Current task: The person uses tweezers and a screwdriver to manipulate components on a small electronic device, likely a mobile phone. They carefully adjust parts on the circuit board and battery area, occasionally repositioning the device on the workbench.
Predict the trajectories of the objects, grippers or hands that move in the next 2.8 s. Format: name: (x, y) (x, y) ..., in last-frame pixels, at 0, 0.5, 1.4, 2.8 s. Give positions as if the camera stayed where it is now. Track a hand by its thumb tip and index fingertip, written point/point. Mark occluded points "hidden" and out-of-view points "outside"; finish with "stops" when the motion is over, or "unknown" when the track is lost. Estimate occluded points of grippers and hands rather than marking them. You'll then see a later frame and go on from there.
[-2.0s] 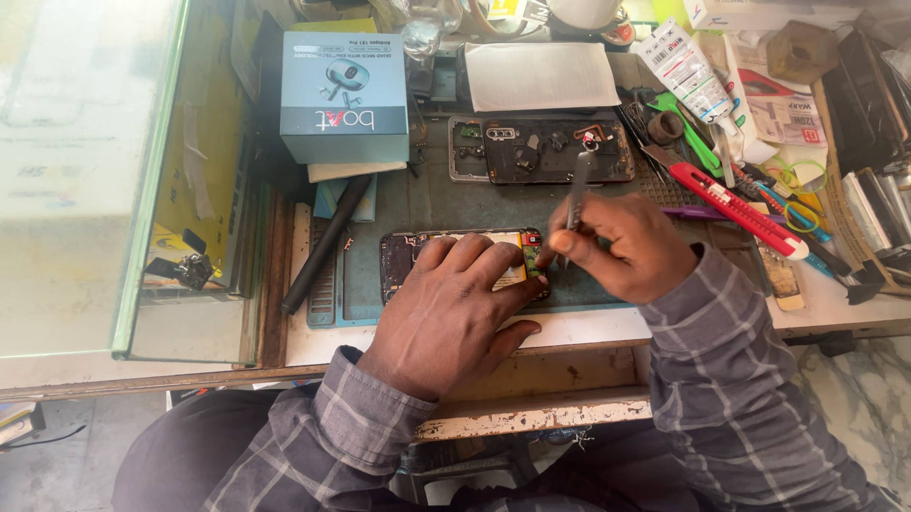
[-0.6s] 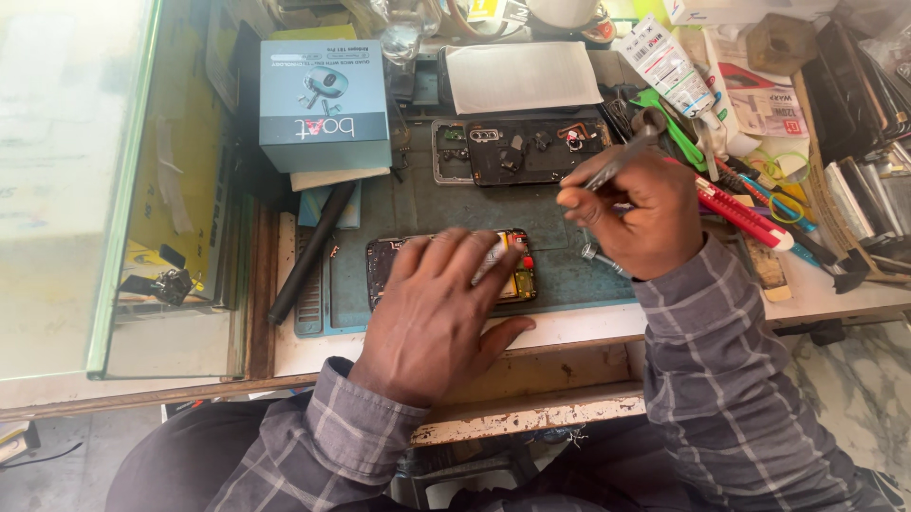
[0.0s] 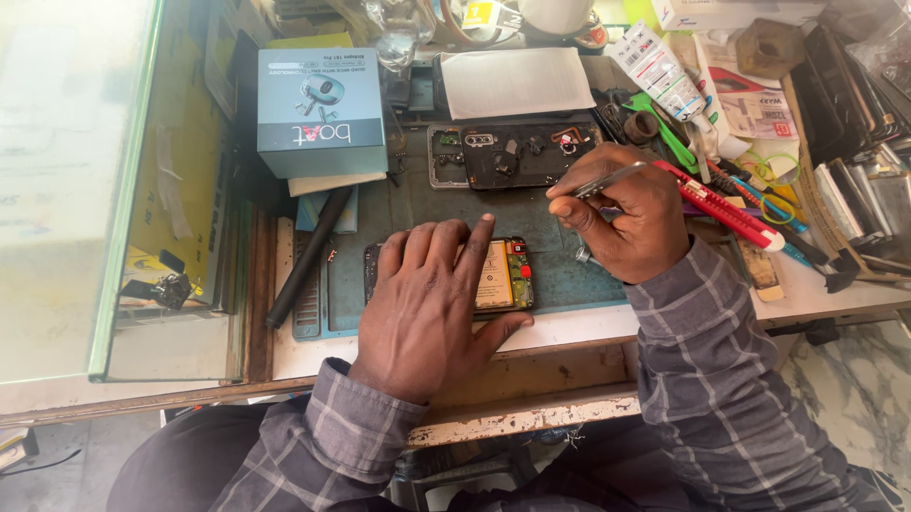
opened smartphone with exposed battery: (450, 277) (449, 276) (452, 299) (454, 310)
metal tweezers: (599, 182) (617, 180) (679, 279) (651, 268)
left hand: (529, 321)/(481, 213) (521, 331)/(495, 225) (470, 357)/(503, 235) (495, 362)/(507, 248)
right hand: (548, 209)/(556, 192) (569, 199)/(566, 180) (652, 281)/(619, 268) (618, 296)/(596, 288)

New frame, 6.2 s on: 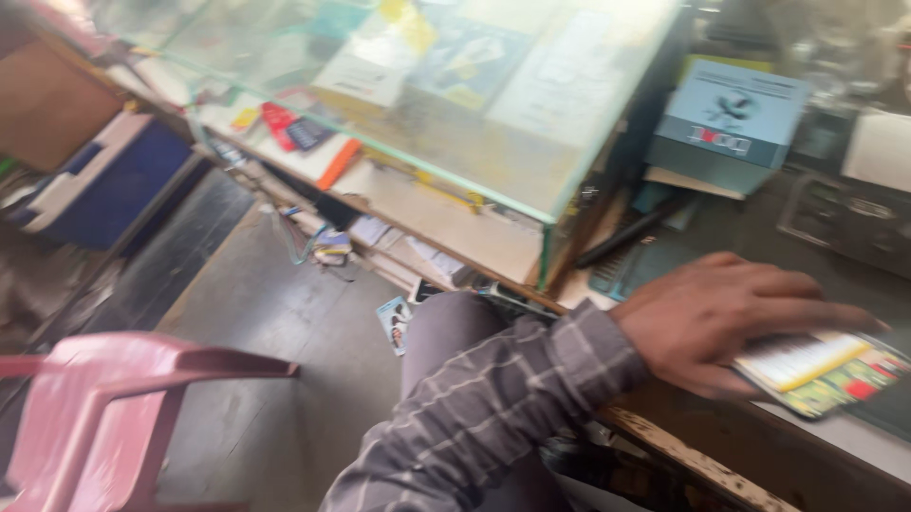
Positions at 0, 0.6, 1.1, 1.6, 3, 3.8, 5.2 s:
opened smartphone with exposed battery: (776, 356) (742, 331) (748, 331) (753, 331) (753, 331) (750, 331) (750, 339)
left hand: (786, 415)/(859, 314) (774, 397)/(850, 297) (783, 397)/(858, 299) (786, 397)/(865, 300) (785, 396)/(859, 301) (778, 393)/(861, 304) (772, 403)/(865, 315)
right hand: outside/(878, 325) outside outside outside outside outside outside

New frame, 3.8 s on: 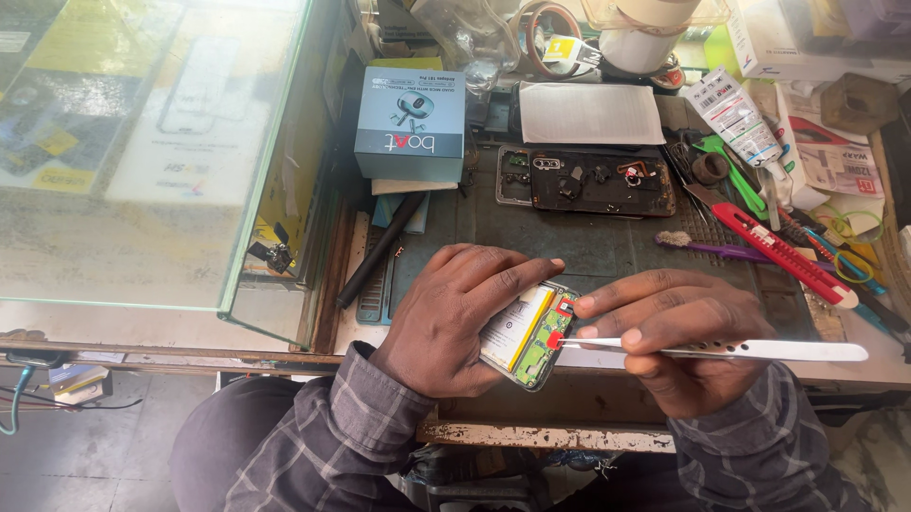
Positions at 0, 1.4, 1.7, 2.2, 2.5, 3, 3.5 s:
metal tweezers: (709, 348) (749, 337) (626, 337) (635, 327) (624, 334) (616, 332) (624, 314)
left hand: (532, 361)/(554, 260) (531, 371)/(561, 268) (526, 379)/(553, 277) (523, 379)/(544, 283) (525, 379)/(552, 279) (521, 382)/(549, 281) (528, 373)/(546, 274)
right hand: (626, 358)/(635, 330) (685, 342)/(663, 287) (579, 364)/(594, 338) (589, 352)/(596, 332) (569, 371)/(594, 343) (563, 371)/(590, 343) (576, 361)/(598, 318)

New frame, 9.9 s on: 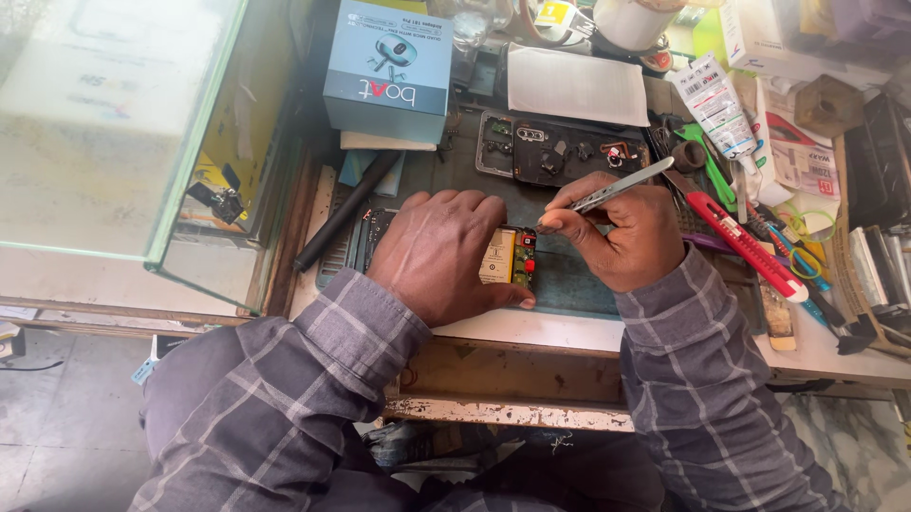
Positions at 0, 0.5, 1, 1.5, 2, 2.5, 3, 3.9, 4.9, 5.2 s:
metal tweezers: (605, 193) (605, 197) (595, 207) (595, 203) (604, 199) (596, 209) (599, 209) (618, 211) (624, 204) (611, 209)

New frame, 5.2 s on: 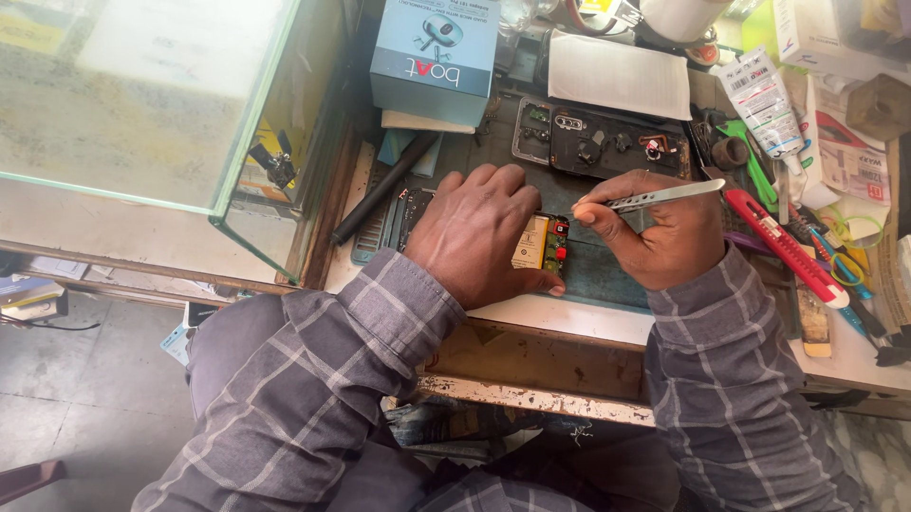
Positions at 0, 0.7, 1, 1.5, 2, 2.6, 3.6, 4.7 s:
metal tweezers: (646, 199) (674, 189) (656, 191) (673, 191) (688, 211) (687, 211) (673, 200) (658, 188)
left hand: (556, 296)/(524, 215) (565, 292)/(524, 223) (503, 362)/(480, 266) (83, 268)/(44, 269) (45, 230)/(16, 226) (50, 226)/(26, 219) (88, 243)/outside (88, 263)/(10, 274)
right hand: (579, 215)/(589, 205) (610, 195)/(616, 195) (615, 193)/(620, 193) (632, 190)/(639, 192) (661, 206)/(660, 204) (658, 216)/(660, 200) (645, 205)/(649, 196) (629, 185)/(637, 192)

